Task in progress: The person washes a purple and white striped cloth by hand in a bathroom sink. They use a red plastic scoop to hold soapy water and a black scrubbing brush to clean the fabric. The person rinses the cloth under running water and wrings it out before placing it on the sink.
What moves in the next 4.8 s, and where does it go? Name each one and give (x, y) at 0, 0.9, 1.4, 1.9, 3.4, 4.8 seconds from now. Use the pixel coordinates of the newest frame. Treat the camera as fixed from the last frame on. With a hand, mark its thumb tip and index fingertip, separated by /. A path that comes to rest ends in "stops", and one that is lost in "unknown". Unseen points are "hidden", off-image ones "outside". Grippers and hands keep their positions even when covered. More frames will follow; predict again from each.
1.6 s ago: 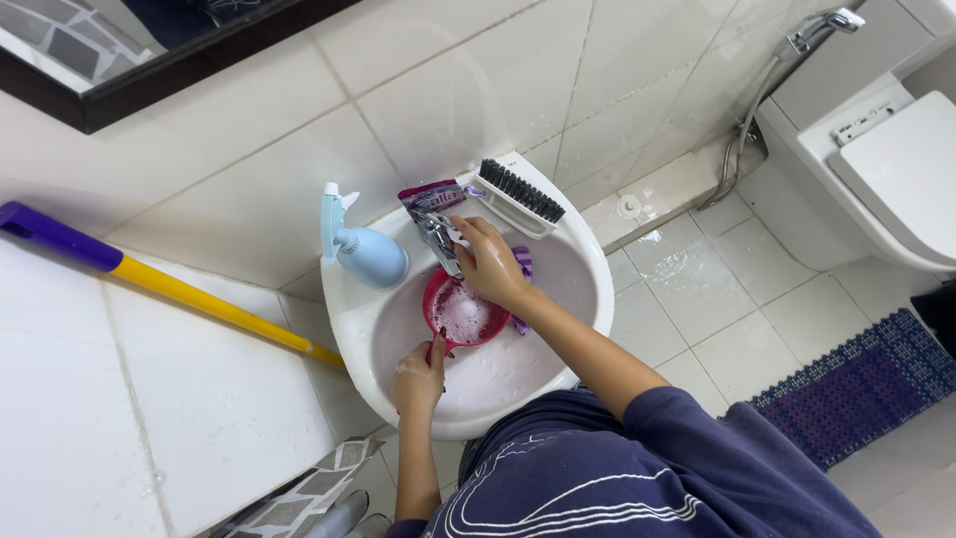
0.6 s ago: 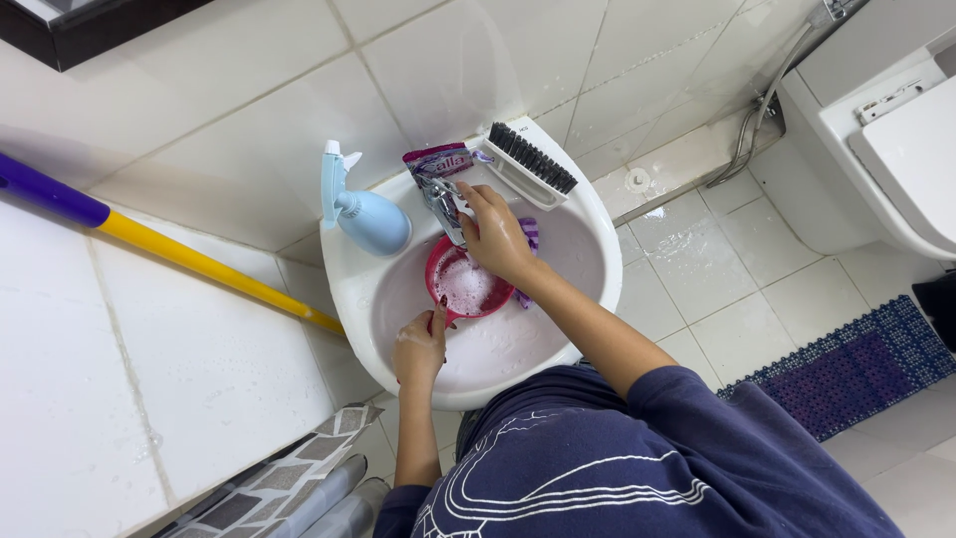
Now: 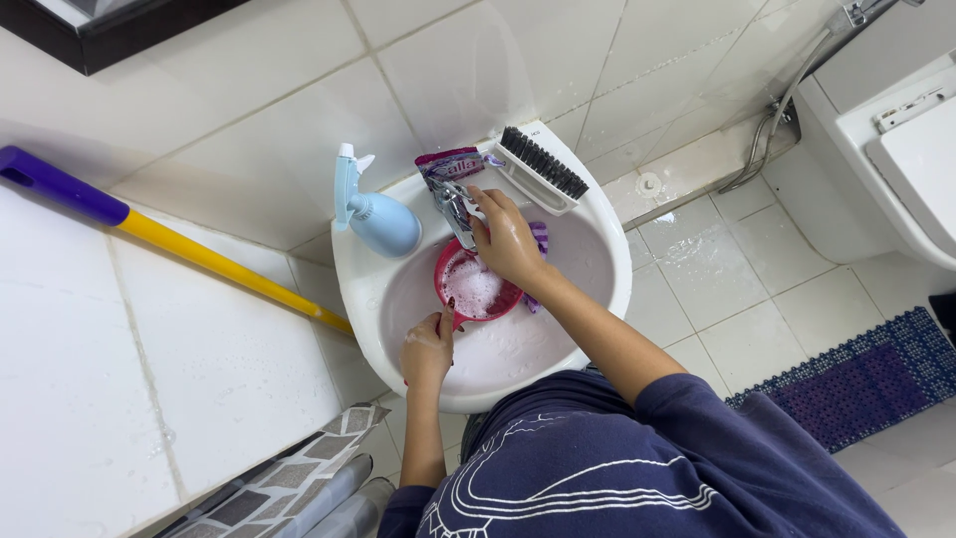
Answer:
red plastic scoop: (476, 284) (476, 284) (477, 284) (474, 286) (483, 279) (467, 265)
purple Calla detergent packet: (451, 163) (451, 163) (451, 163) (451, 163) (451, 164) (465, 277)
chrome faucet lever: (462, 199) (461, 201) (460, 200) (449, 198) (427, 193) (427, 193)
right hand: (474, 222)/(468, 187) (474, 223)/(469, 189) (475, 223)/(468, 189) (472, 227)/(465, 196) (466, 153)/(464, 145) (450, 323)/(436, 293)

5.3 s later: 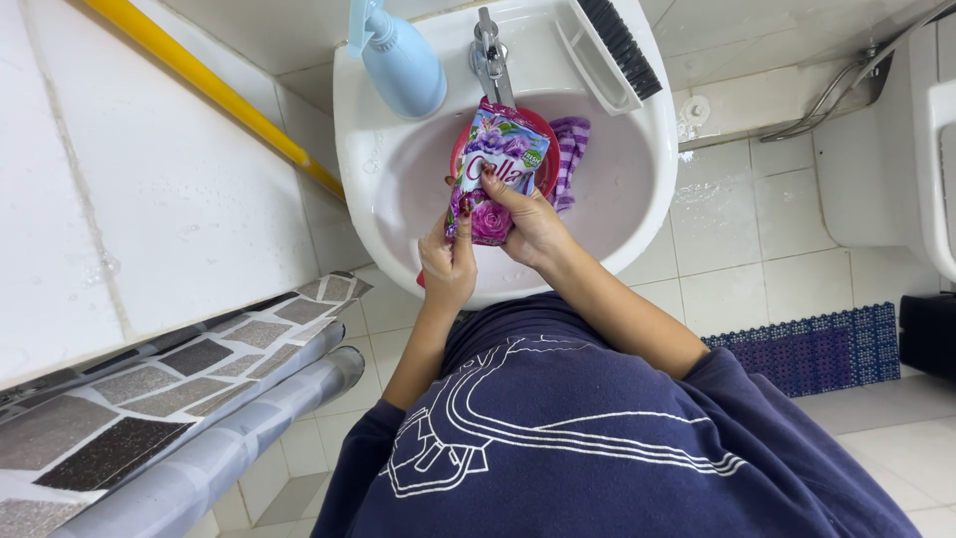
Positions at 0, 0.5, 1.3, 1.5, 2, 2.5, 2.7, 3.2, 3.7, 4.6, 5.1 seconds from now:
purple Calla detergent packet: (494, 170) (469, 203) (481, 212) (481, 214) (473, 217) (477, 221) (480, 212) (477, 233) (486, 225) (461, 238) (428, 234)
left hand: (467, 214)/(473, 205) (471, 245)/(463, 248) (477, 232)/(477, 260) (481, 239)/(464, 268) (460, 234)/(447, 252) (473, 229)/(458, 254) (475, 225)/(469, 240) (458, 205)/(464, 225) (458, 196)/(467, 207) (431, 201)/(435, 235) (396, 195)/(405, 233)
right hand: (487, 177)/(470, 167) (477, 193)/(468, 191) (482, 214)/(481, 199) (485, 195)/(481, 195) (470, 229)/(467, 212) (466, 207)/(462, 202) (476, 189)/(468, 192) (467, 210)/(463, 211) (477, 190)/(469, 195) (489, 170)/(498, 177) (512, 185)/(510, 181)

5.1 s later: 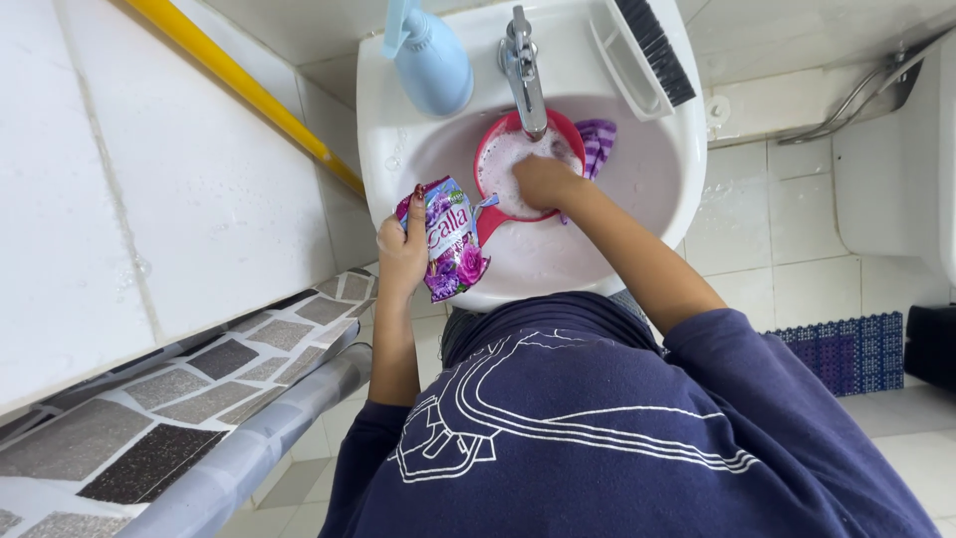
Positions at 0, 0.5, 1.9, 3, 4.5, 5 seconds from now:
purple Calla detergent packet: (447, 236) (453, 239) (451, 241) (431, 236) (383, 148) (373, 127)
purple and white striped cloth: (596, 145) (596, 145) (577, 200) (523, 172) (507, 195) (507, 191)
left hand: (417, 196)/(423, 233) (426, 200)/(428, 233) (426, 198)/(431, 235) (400, 202)/(419, 223) (350, 119)/(360, 149) (326, 101)/(327, 103)
right hand: (530, 185)/(527, 180) (524, 198)/(523, 188) (565, 140)/(564, 129) (525, 212)/(513, 154) (505, 208)/(519, 178) (507, 194)/(520, 187)

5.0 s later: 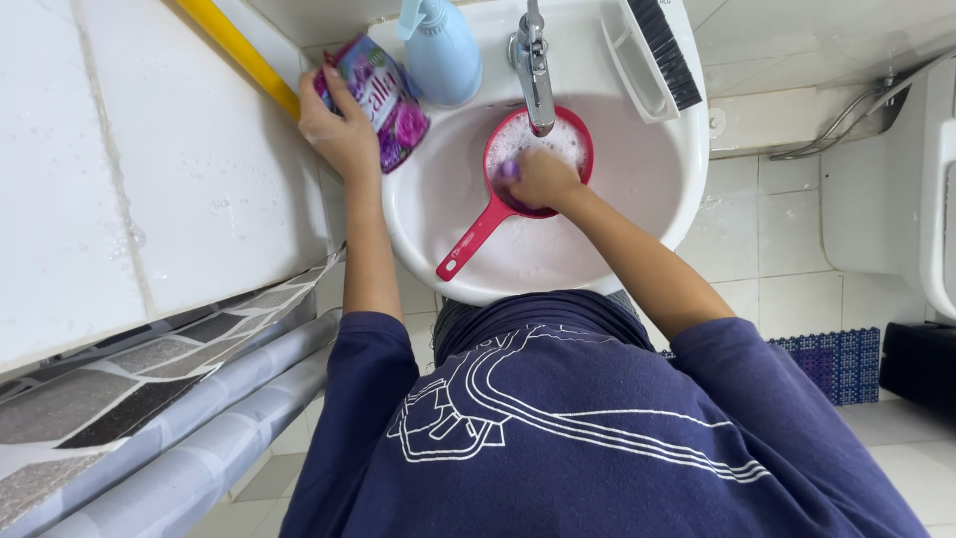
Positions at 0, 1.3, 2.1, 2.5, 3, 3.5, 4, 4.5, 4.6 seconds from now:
purple Calla detergent packet: (378, 102) (565, 34) outside (584, 7) hidden hidden hidden hidden hidden
purple and white striped cloth: (511, 175) (514, 182) (533, 195) (542, 201) (546, 184) (551, 165) (542, 163) (533, 152) (536, 153)
left hand: (332, 70)/(332, 73) (518, 6)/outside outside (548, 178)/(548, 161) (556, 176)/(542, 146) (525, 146)/(549, 148) (524, 171)/(537, 161) (509, 148)/(536, 150) (507, 142)/(538, 149)
right hand: (508, 182)/(521, 177) (528, 186)/(529, 181) (535, 187)/(520, 162) (534, 164)/(542, 170) (530, 206)/(528, 176) (521, 163)/(540, 152) (531, 181)/(548, 162) (527, 170)/(552, 151) (522, 164)/(548, 158)

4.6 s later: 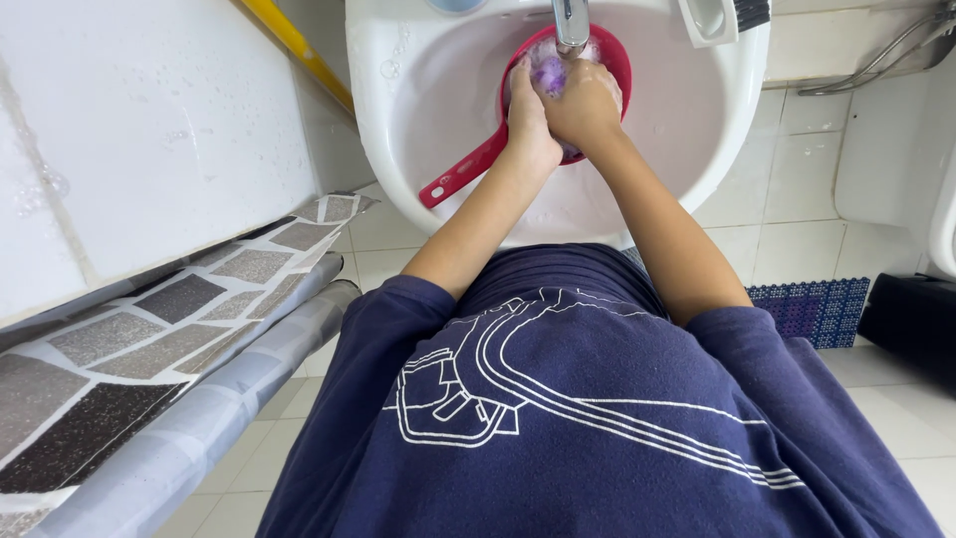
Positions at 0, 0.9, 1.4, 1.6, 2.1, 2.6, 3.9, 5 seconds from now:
purple and white striped cloth: (550, 75) (552, 72) (552, 69) (551, 67) (567, 83) (566, 106) hidden (545, 103)
left hand: (518, 60)/(551, 70) (516, 69)/(546, 67) (537, 80)/(553, 75) (527, 69)/(550, 65) (534, 73)/(555, 72) (537, 75)/(560, 71) (531, 62)/(552, 66) (508, 75)/(558, 65)
right hand: (533, 89)/(564, 82) (532, 88)/(563, 78) (561, 95)/(571, 88) (544, 87)/(564, 71) (543, 57)/(567, 53) (560, 65)/(555, 59) (554, 93)/(565, 87) (533, 125)/(536, 96)

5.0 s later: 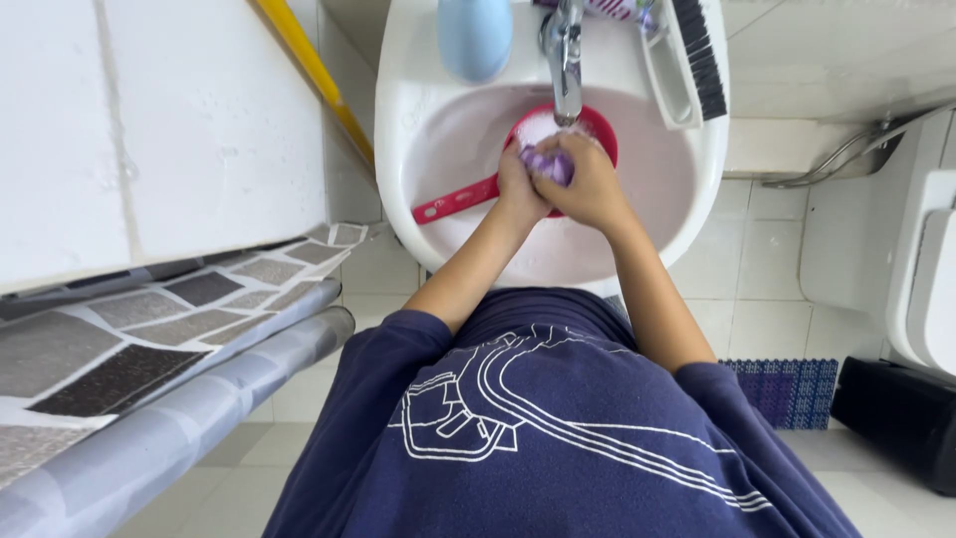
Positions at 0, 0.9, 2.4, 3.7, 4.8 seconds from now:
red plastic scoop: (557, 158) (557, 158) (557, 158) (563, 160) (755, 355)
purple and white striped cloth: (548, 163) (547, 159) hidden (538, 146) (676, 310)
left hand: (517, 139)/(559, 136) (524, 142)/(551, 140) (530, 144)/(551, 133) (518, 172)/(497, 180) (684, 336)/(635, 337)
right hand: (539, 177)/(543, 155) (560, 150)/(568, 141) (547, 169)/(557, 140) (525, 161)/(550, 158) (681, 348)/(697, 317)

